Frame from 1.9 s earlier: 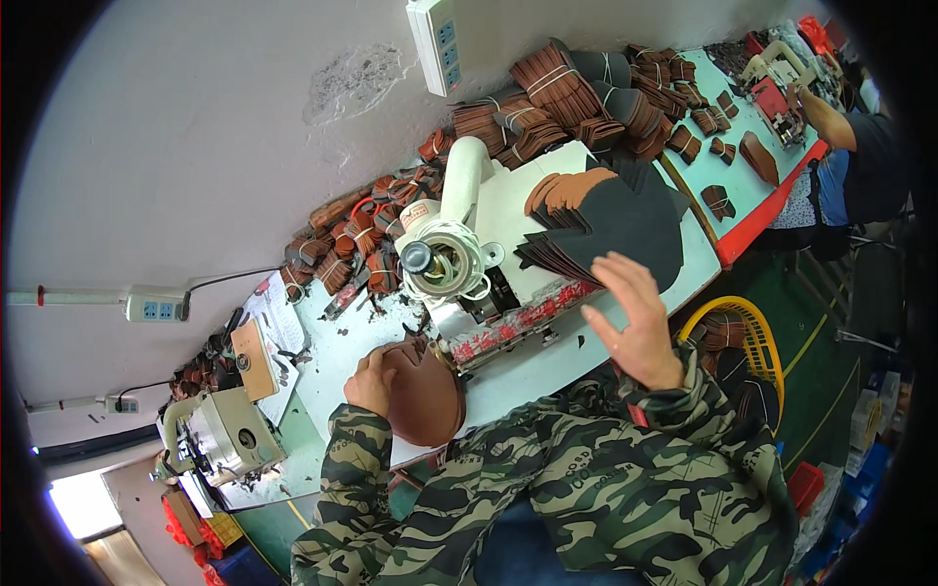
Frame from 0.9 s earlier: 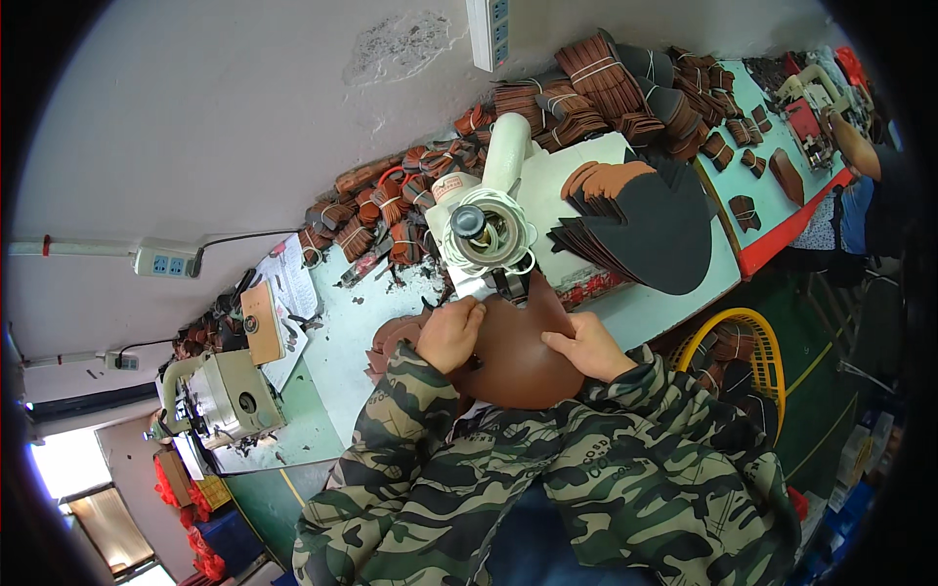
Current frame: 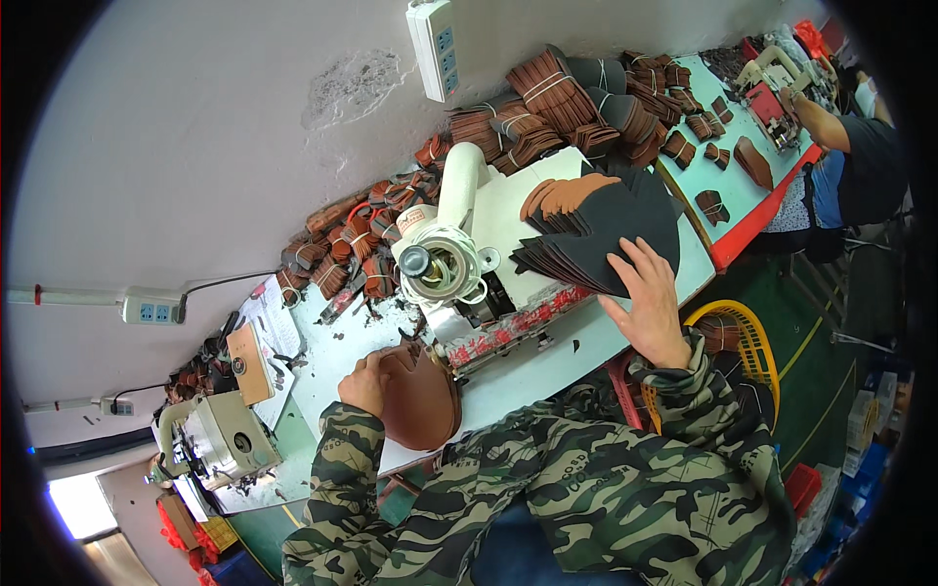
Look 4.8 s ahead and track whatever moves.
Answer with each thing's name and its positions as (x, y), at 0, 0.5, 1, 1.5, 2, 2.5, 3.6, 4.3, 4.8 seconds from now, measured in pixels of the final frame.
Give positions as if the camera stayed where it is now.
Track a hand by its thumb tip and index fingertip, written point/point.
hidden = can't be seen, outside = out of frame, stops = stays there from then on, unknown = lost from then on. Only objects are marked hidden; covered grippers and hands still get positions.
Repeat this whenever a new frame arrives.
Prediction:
brown leather piece: (418, 396) (415, 396) (486, 377) (498, 363) (623, 234) (620, 237) hidden hidden hidden
brown leather piece: hidden hidden (368, 376) (368, 376) (420, 394) (490, 376) (625, 239) stops
brown leather piece: hidden hidden hidden hidden hidden (421, 397) (421, 397) (421, 397) (496, 376)
left hand: (387, 379)/(379, 356) (386, 369)/(379, 360) (451, 345)/(454, 346) (464, 318)/(460, 322) (393, 383)/(380, 359) (460, 356)/(465, 357) (389, 381)/(381, 363) (391, 376)/(385, 369) (452, 361)/(455, 357)
right hand: (610, 300)/(616, 258) (647, 239)/(681, 211) (526, 367)/(519, 364) (520, 390)/(513, 395) (621, 294)/(623, 254) (527, 378)/(517, 365) (547, 353)/(546, 317) (498, 302)/(508, 296) (522, 377)/(514, 366)

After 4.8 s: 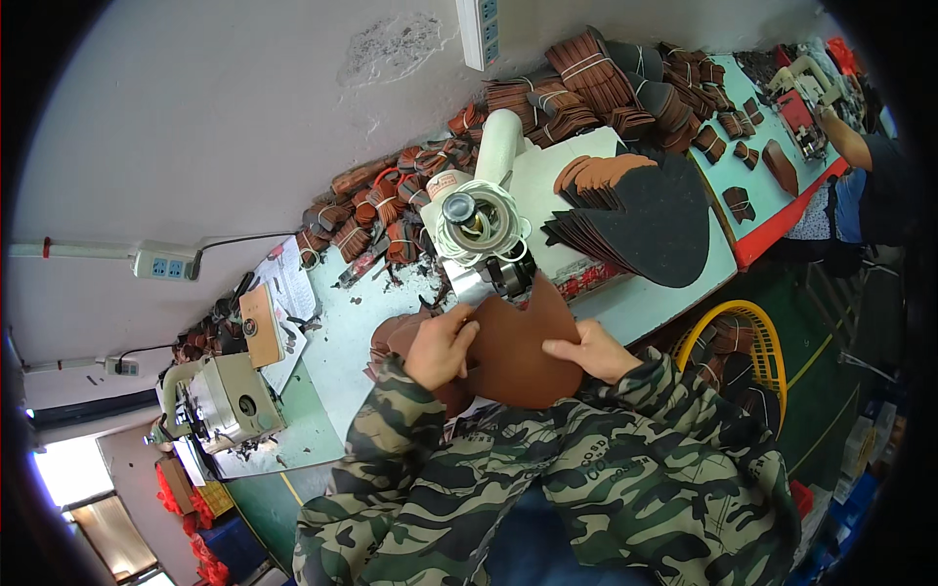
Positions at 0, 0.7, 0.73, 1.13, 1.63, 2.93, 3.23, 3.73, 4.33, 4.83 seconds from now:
brown leather piece: (519, 349) (601, 265) (649, 244) (661, 220) (661, 220) hidden hidden hidden hidden hidden
brown leather piece: (391, 338) (391, 338) (391, 338) (437, 366) (528, 332) (667, 220) (667, 220) (667, 220) hidden hidden
brown leather piece: hidden hidden hidden hidden (392, 331) (435, 369) (522, 356) (526, 336) (669, 223) (656, 214)
brown leather piece: hidden hidden hidden hidden hidden hidden (396, 328) (396, 328) (438, 365) (532, 345)
left hand: (476, 329)/(478, 326) (433, 297)/(427, 296) (415, 308)/(408, 303) (400, 352)/(392, 335) (476, 318)/(476, 309) (406, 351)/(403, 338) (479, 345)/(482, 346) (489, 289)/(483, 299) (406, 348)/(401, 324) (488, 340)/(493, 343)
right hand: (546, 352)/(537, 341) (620, 320)/(602, 303) (668, 297)/(653, 271) (622, 297)/(634, 254) (553, 360)/(538, 343) (633, 292)/(643, 248) (557, 359)/(547, 339) (550, 358)/(539, 361) (685, 243)/(720, 220) (561, 350)/(550, 328)

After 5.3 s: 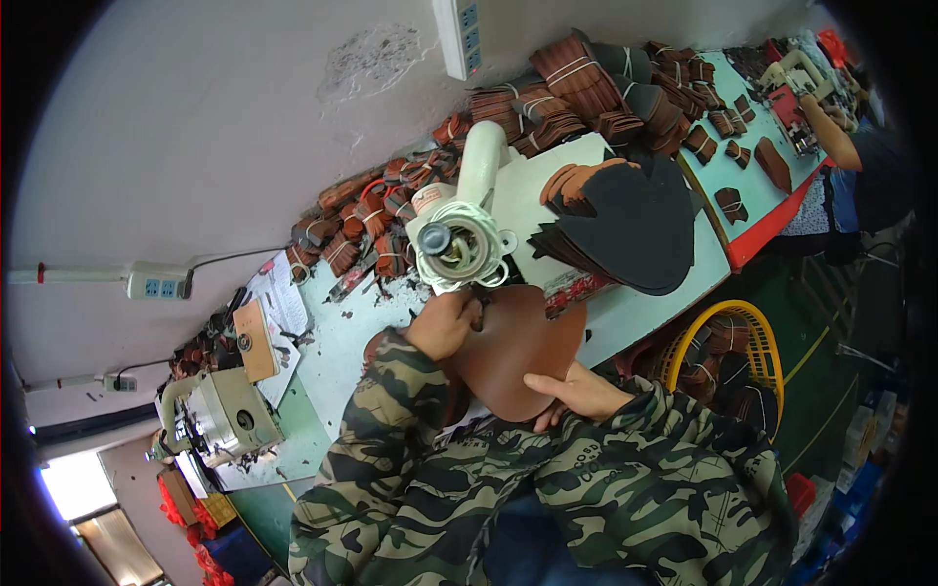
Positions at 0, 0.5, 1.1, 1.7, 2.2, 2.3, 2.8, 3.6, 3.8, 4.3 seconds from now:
brown leather piece: (517, 349) (649, 222) (649, 222) (649, 222) hidden hidden hidden hidden hidden hidden
brown leather piece: (375, 352) (435, 378) (513, 355) (531, 343) (650, 222) stops
brown leather piece: hidden hidden (437, 383) (437, 383) (437, 383) (437, 383) (437, 383) (437, 383) (427, 383) (511, 355)
left hand: (479, 301)/(475, 313) (405, 359)/(398, 346) (472, 333)/(474, 335) (449, 292)/(450, 301) (407, 365)/(397, 350) (407, 364)/(397, 349) (408, 364)/(401, 346) (409, 350)/(405, 343) (412, 361)/(416, 348) (470, 318)/(473, 323)
right hand: (537, 379)/(531, 379) (626, 307)/(632, 262) (543, 344)/(535, 334) (566, 357)/(553, 353) (526, 330)/(531, 297) (507, 322)/(522, 297) (507, 303)/(514, 297) (511, 302)/(519, 292) (541, 359)/(536, 335) (543, 333)/(541, 330)

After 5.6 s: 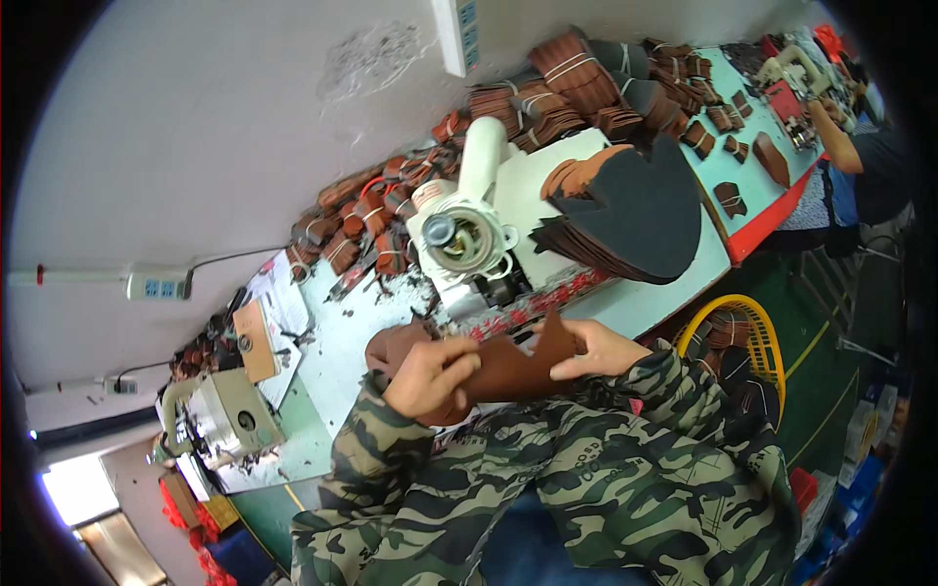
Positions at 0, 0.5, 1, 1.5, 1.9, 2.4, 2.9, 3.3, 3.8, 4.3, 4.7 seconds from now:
brown leather piece: (506, 369) (511, 347) (648, 199) (646, 211) (646, 211) (646, 211) hidden hidden hidden hidden hidden
brown leather piece: (390, 346) (390, 346) (432, 377) (487, 388) (507, 351) (539, 317) (649, 214) (649, 214) (649, 214) hidden hidden
brown leather piece: hidden hidden hidden (386, 351) (386, 351) (386, 351) (433, 376) (514, 355) (506, 347) (681, 175) (651, 213)
brown leather piece: hidden hidden hidden hidden hidden hidden hidden (382, 351) (382, 351) (382, 351) (447, 392)
left hand: (469, 364)/(474, 361) (470, 299)/(467, 308) (405, 358)/(399, 339) (470, 378)/(475, 367) (460, 314)/(458, 318) (417, 302)/(413, 310) (406, 363)/(397, 345) (480, 353)/(484, 357) (468, 303)/(465, 308) (404, 356)/(391, 346) (419, 380)/(416, 370)
right hand: (551, 373)/(534, 341) (536, 346)/(529, 344) (662, 263)/(657, 224) (548, 373)/(536, 336) (532, 331)/(526, 327) (586, 335)/(570, 325) (583, 323)/(586, 280) (544, 361)/(531, 336) (529, 339)/(524, 331) (691, 264)/(685, 223) (563, 363)/(558, 317)

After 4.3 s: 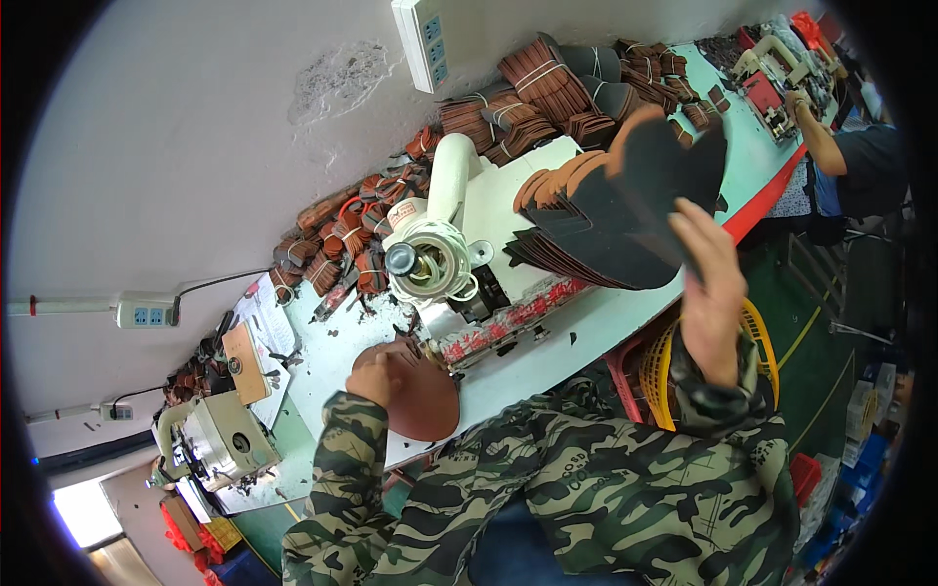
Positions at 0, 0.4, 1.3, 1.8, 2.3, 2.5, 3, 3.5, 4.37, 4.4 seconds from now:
brown leather piece: (667, 183) (637, 221) (637, 221) hidden hidden hidden hidden hidden hidden hidden
brown leather piece: (418, 393) (437, 404) (510, 343) (646, 216) (646, 216) (646, 216) (646, 216) hidden hidden hidden
brown leather piece: hidden hidden (438, 401) (422, 389) (501, 382) (492, 366) (517, 350) (651, 220) (633, 217) (633, 217)
brown leather piece: hidden hidden hidden hidden (371, 369) (371, 369) (371, 369) (420, 386) (494, 361) (495, 360)
left hand: (395, 368)/(382, 358) (411, 392)/(408, 382) (423, 308)/(422, 312) (397, 376)/(387, 360) (465, 376)/(472, 372) (448, 333)/(449, 337) (440, 311)/(440, 316) (394, 370)/(382, 354) (449, 322)/(447, 325) (450, 320)/(448, 324)
right hand: (679, 272)/(673, 231) (552, 374)/(545, 329) (545, 363)/(536, 368) (615, 304)/(621, 261) (539, 393)/(517, 358) (520, 355)/(514, 352) (543, 376)/(531, 371) (677, 236)/(713, 204) (525, 347)/(516, 338) (525, 348)/(515, 338)

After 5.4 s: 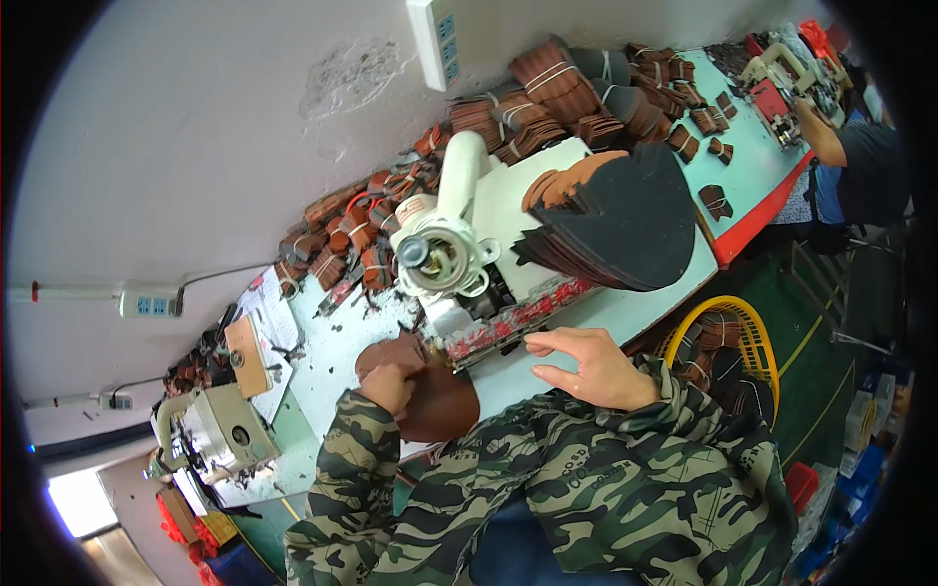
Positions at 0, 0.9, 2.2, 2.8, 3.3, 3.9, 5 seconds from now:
brown leather piece: (437, 398) (500, 361) (639, 219) (639, 219) hidden hidden hidden
brown leather piece: hidden (366, 367) (495, 359) (647, 262) (635, 220) (635, 220) hidden
brown leather piece: hidden hidden (371, 369) (371, 369) (426, 395) (494, 358) (641, 220)
brown leather piece: hidden hidden hidden hidden hidden (369, 369) (445, 425)
left hand: (410, 385)/(409, 365) (458, 308)/(456, 312) (449, 336)/(452, 332) (394, 338)/(388, 331) (401, 379)/(399, 370) (453, 319)/(452, 321) (448, 400)/(453, 393)
right hand: (538, 382)/(528, 343) (528, 348)/(523, 348) (519, 351)/(514, 348) (669, 313)/(653, 286) (561, 358)/(554, 320) (520, 344)/(514, 340) (539, 397)/(520, 339)

